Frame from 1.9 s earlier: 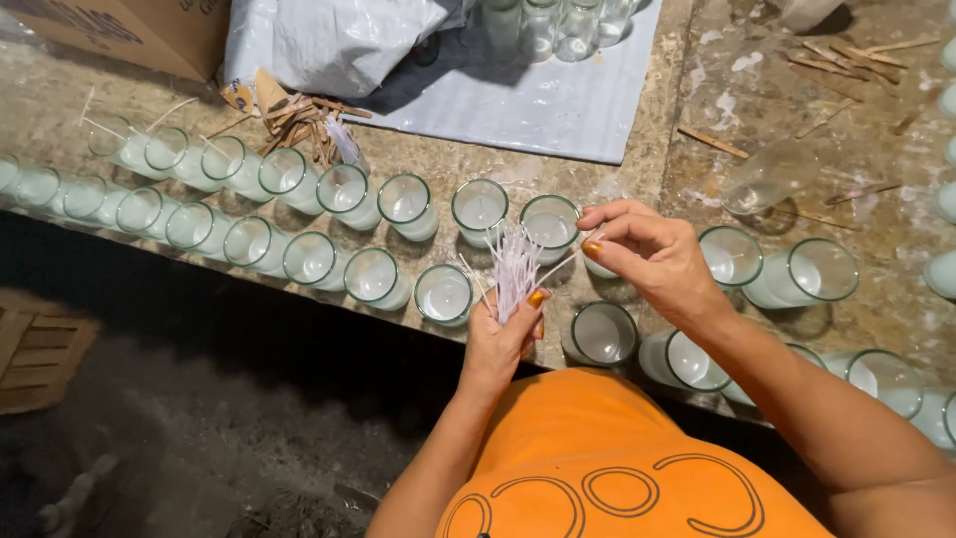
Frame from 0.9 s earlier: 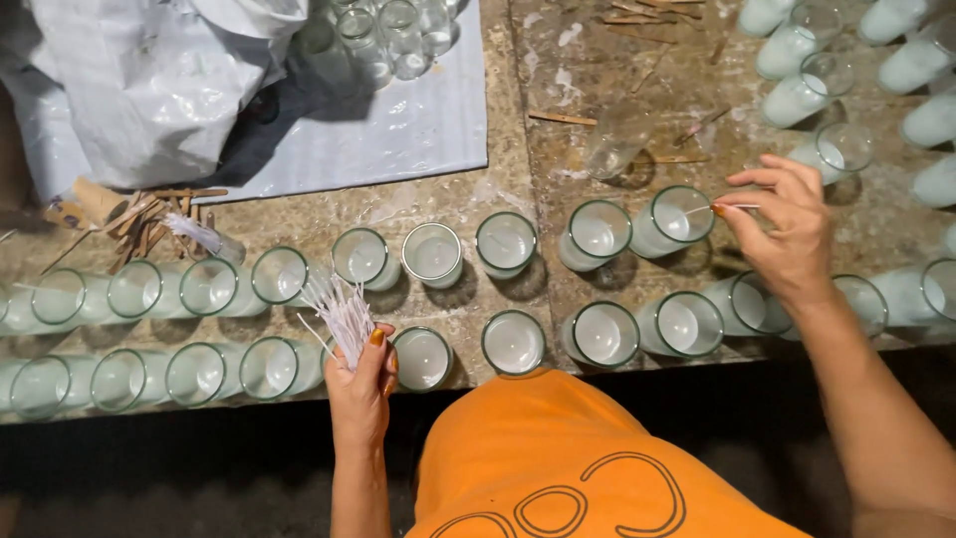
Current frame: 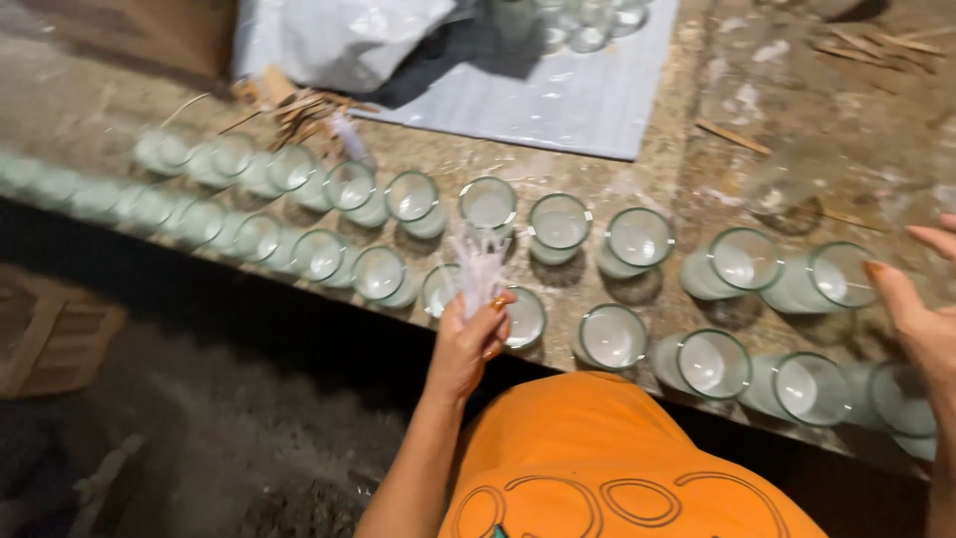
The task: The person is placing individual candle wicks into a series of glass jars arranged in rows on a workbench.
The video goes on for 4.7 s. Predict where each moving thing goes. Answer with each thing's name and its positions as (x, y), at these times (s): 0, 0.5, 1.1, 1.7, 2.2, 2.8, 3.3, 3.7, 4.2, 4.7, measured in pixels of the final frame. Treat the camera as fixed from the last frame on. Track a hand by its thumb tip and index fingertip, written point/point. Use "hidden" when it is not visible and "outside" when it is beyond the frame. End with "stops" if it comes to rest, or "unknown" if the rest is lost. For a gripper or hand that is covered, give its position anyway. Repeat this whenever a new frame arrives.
bundle of white wicks: (480, 273) (451, 318) (403, 366) (450, 375) (489, 345) (560, 318) (546, 313) (548, 315) (552, 315) (622, 307)
single white wick: hidden hidden (446, 349) (580, 354) outside outside outside outside outside hidden
left hand: (503, 307)/(511, 300) (471, 344)/(477, 373) (423, 390)/(428, 417) (466, 412)/(476, 405) (510, 365)/(521, 364) (574, 357)/(587, 352) (563, 345)/(565, 337) (564, 345)/(568, 341) (570, 348)/(575, 342) (632, 359)/(645, 357)
right hand: (879, 266)/(909, 231) (480, 298)/(478, 288) (429, 361)/(427, 347) (578, 356)/(566, 352) outside outside outside outside outside outside

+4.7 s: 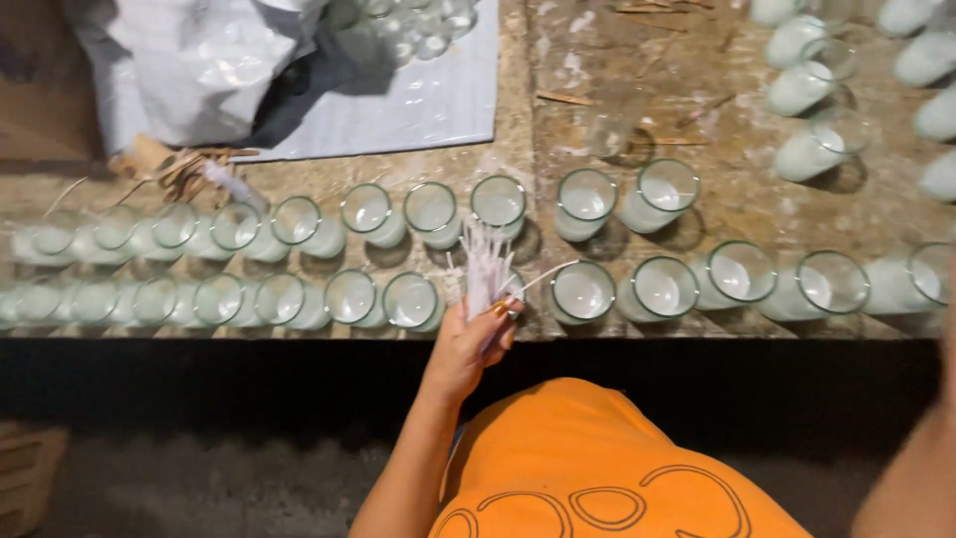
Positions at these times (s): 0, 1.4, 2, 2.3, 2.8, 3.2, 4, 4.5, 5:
bundle of white wicks: (485, 269) (433, 302) (435, 304) (437, 304) (433, 305) (428, 303) (420, 301) (433, 290) (471, 290)
single white wick: hidden outside (883, 292) (879, 293) (875, 260) (861, 262) (854, 266) (839, 254) (839, 254)
left hand: (504, 311)/(518, 307) (456, 328)/(452, 344) (456, 333)/(460, 340) (459, 333)/(464, 337) (452, 335)/(457, 334) (451, 329)/(454, 330) (442, 326)/(445, 328) (455, 323)/(458, 332) (491, 317)/(494, 330)
right hand: (835, 259)/(837, 254) outside (876, 296)/(875, 287) (863, 297)/(867, 285) (840, 282)/(842, 283) (835, 283)/(840, 282) (824, 287)/(827, 286) (830, 293)/(843, 280) (541, 313)/(535, 294)

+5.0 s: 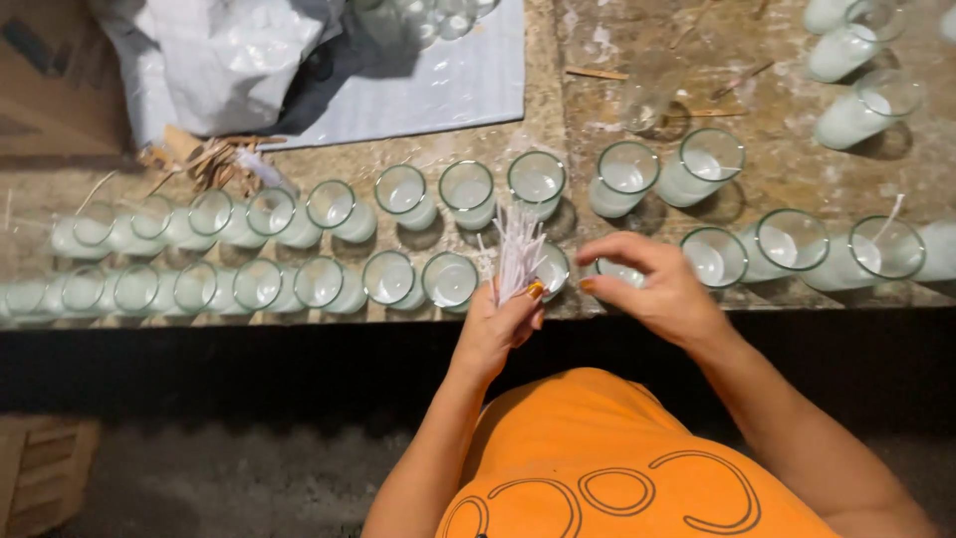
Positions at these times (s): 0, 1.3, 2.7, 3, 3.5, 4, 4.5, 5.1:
bundle of white wicks: (517, 262) (435, 294) (460, 283) (463, 283) (484, 271) (537, 247) (548, 252) (489, 269)
single white wick: hidden hidden (820, 245) (803, 240) (776, 231) (611, 273) (630, 264) (825, 240)
left hand: (539, 288)/(541, 301) (453, 327)/(462, 322) (484, 311)/(483, 313) (489, 308)/(489, 313) (513, 296)/(511, 301) (560, 285)/(547, 290) (576, 280)/(557, 294) (516, 287)/(523, 296)
right hand: (593, 281)/(586, 261) (451, 314)/(453, 306) (832, 250)/(823, 243) (802, 244)/(802, 244) (777, 232)/(772, 226) (643, 269)/(644, 265) (644, 260)/(632, 255) (827, 238)/(831, 230)

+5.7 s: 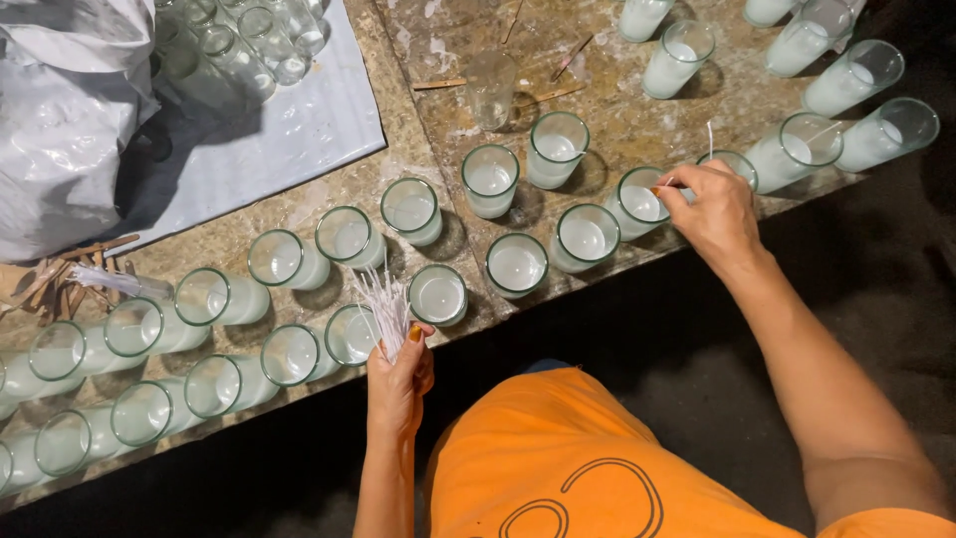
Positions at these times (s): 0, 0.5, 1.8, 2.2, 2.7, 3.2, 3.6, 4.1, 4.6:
bundle of white wicks: (387, 312) (392, 311) (326, 354) (322, 353) (293, 361) (305, 371) (320, 358) (325, 395) (310, 369)
single white wick: (657, 188) (646, 191) (589, 220) stops
left hand: (416, 326)/(430, 331) (421, 325)/(433, 330) (353, 367)/(365, 384) (354, 362)/(364, 377) (340, 362)/(344, 364) (348, 374)/(350, 388) (341, 382)/(331, 383) (338, 397)/(358, 387) (341, 382)/(347, 382)
right hand: (661, 190)/(663, 184) (644, 196)/(648, 193) (353, 342)/(348, 337) (356, 319)/(357, 314) (340, 349)/(342, 345) (324, 355)/(324, 353) (312, 393)/(304, 358) (285, 419)/(297, 411) (354, 351)/(344, 347)

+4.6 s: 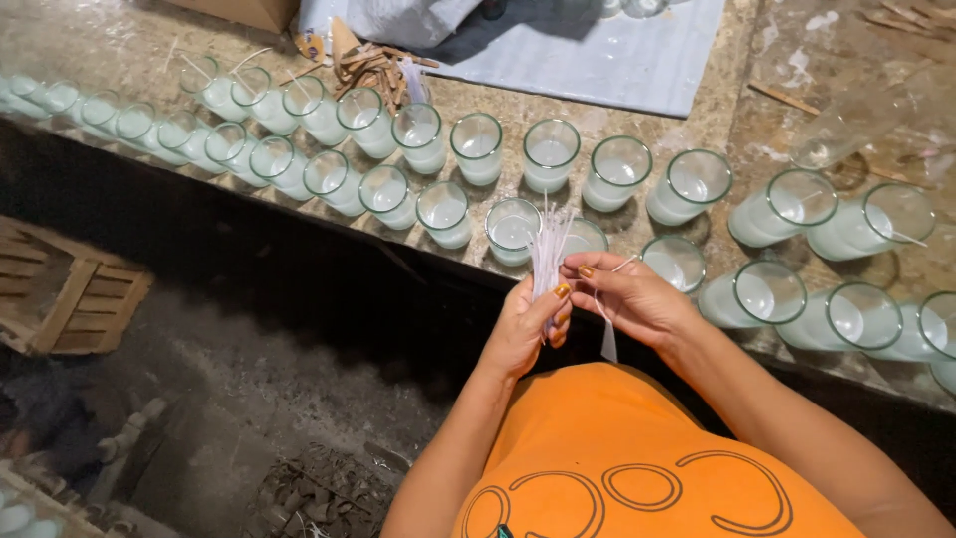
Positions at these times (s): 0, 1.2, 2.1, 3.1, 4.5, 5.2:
bundle of white wicks: (548, 257) (562, 269) (656, 268) (627, 274) (593, 278) (578, 266)
single white wick: (605, 284) (628, 287) (762, 286) (892, 324) (885, 301) (885, 301)
left hand: (566, 285)/(565, 289) (598, 302)/(599, 314) (689, 306)/(695, 318) (651, 307)/(656, 307) (625, 308)/(617, 303) (599, 287)/(601, 300)
right hand: (583, 270)/(569, 261) (659, 229)/(640, 200) (749, 296)/(750, 281) (887, 329)/(894, 325) (612, 281)/(615, 277) (789, 269)/(791, 269)

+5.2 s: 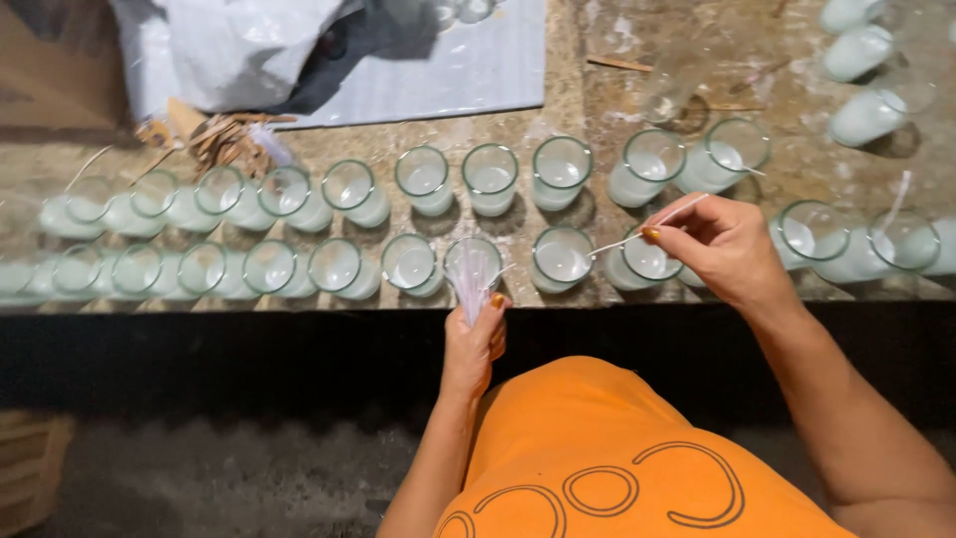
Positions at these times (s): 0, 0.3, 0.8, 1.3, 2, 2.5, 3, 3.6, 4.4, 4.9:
bundle of white wicks: (474, 284) (478, 281) (478, 282) (483, 284) (560, 220) (502, 245) (458, 286) (459, 285) (465, 283) (441, 304)
single white wick: (648, 229) (675, 250) (656, 253) (663, 247) (613, 248) (654, 253) hidden hidden hidden (653, 255)
left hand: (499, 298)/(505, 309) (505, 293)/(511, 304) (506, 298)/(513, 308) (509, 300)/(515, 308) (597, 251)/(585, 243) (535, 266)/(534, 262) (491, 296)/(493, 297) (492, 297)/(494, 297) (494, 304)/(501, 296) (477, 322)/(471, 320)
right hand: (649, 232)/(652, 231) (682, 250)/(684, 243) (664, 252)/(667, 249) (665, 255)/(669, 248) (631, 245)/(629, 245) (671, 246)/(684, 251) (653, 259)/(670, 261) (639, 248)/(653, 254) (619, 255)/(620, 241) (459, 294)/(461, 293)

